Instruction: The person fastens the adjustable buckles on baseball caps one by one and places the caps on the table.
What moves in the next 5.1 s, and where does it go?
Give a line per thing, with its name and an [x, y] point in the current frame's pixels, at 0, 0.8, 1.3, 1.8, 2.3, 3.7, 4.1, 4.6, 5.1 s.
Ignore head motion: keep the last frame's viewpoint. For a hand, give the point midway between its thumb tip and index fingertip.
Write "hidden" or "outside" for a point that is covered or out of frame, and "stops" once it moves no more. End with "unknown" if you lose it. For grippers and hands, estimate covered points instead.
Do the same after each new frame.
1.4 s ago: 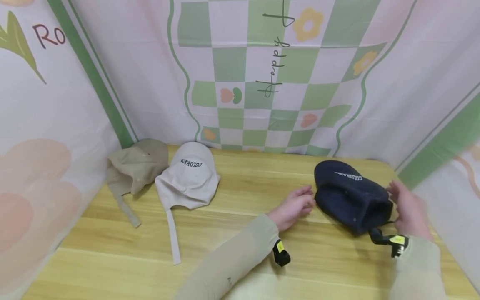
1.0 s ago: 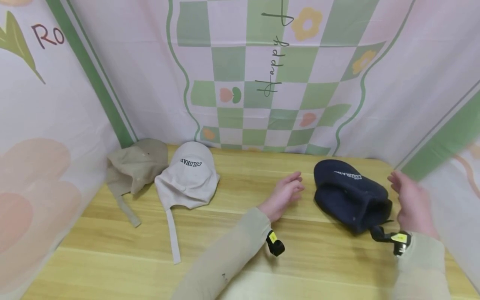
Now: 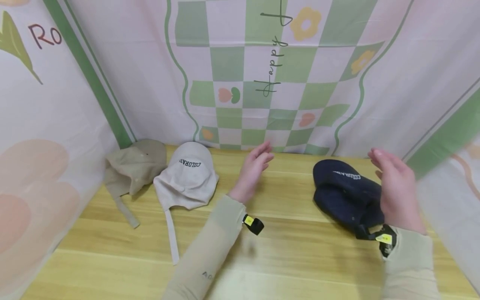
white baseball cap with black lettering: [187, 176] [187, 176] [187, 176] [187, 176] [187, 176] [189, 175] [192, 175] [199, 174] [202, 175]
left hand: [281, 148] [248, 131] [219, 123] [200, 123] [185, 131] [172, 162] [175, 163] [180, 164] [190, 170]
right hand: [383, 149] [349, 147] [325, 142] [305, 142] [284, 151] [242, 175] [235, 178] stops

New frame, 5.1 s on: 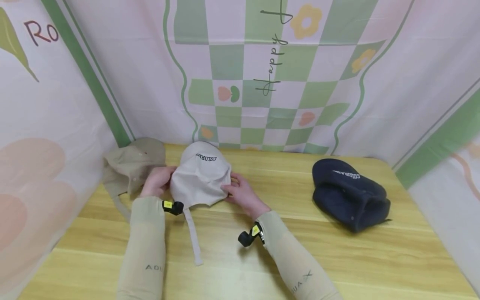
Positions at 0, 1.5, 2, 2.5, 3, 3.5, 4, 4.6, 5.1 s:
white baseball cap with black lettering: [201, 175] [217, 162] [226, 157] [241, 157] [246, 156] [255, 166] [261, 161] stops
left hand: [189, 169] [203, 153] [208, 150] [220, 157] [229, 163] [234, 157] [243, 158] [245, 161] [247, 167]
right hand: [234, 180] [260, 163] [263, 162] [277, 153] [287, 151] [299, 156] [306, 161] stops

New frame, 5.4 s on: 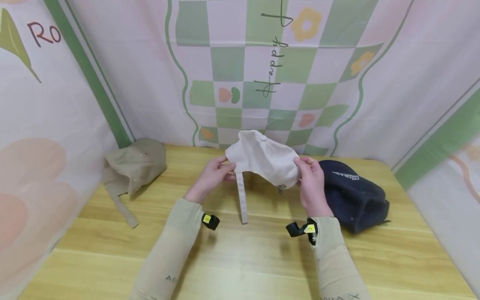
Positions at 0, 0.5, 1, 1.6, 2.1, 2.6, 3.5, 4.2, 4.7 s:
white baseball cap with black lettering: [263, 157] [261, 153] [257, 149] [258, 146] [259, 145] [260, 145] [264, 143] stops
right hand: [307, 158] [300, 162] [294, 167] [289, 169] [287, 177] [282, 178] [293, 170] [297, 167] [298, 168]

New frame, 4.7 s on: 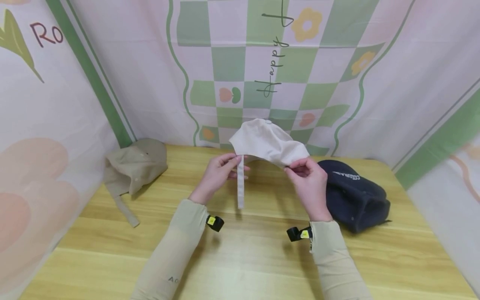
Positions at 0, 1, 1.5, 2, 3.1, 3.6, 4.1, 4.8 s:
left hand: [254, 157] [254, 157] [256, 158] [258, 160] [261, 166] [261, 169] [258, 174] [266, 163]

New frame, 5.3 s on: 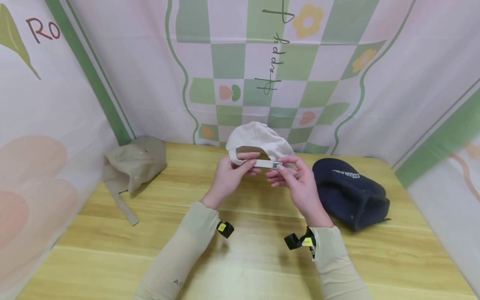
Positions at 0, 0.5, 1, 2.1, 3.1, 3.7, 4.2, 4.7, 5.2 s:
left hand: [267, 158] [272, 162] [274, 165] stops

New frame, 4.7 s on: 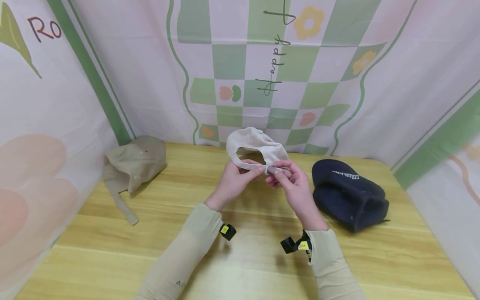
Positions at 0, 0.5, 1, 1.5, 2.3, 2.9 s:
left hand: [273, 168] [274, 167] [268, 163] [250, 149] stops

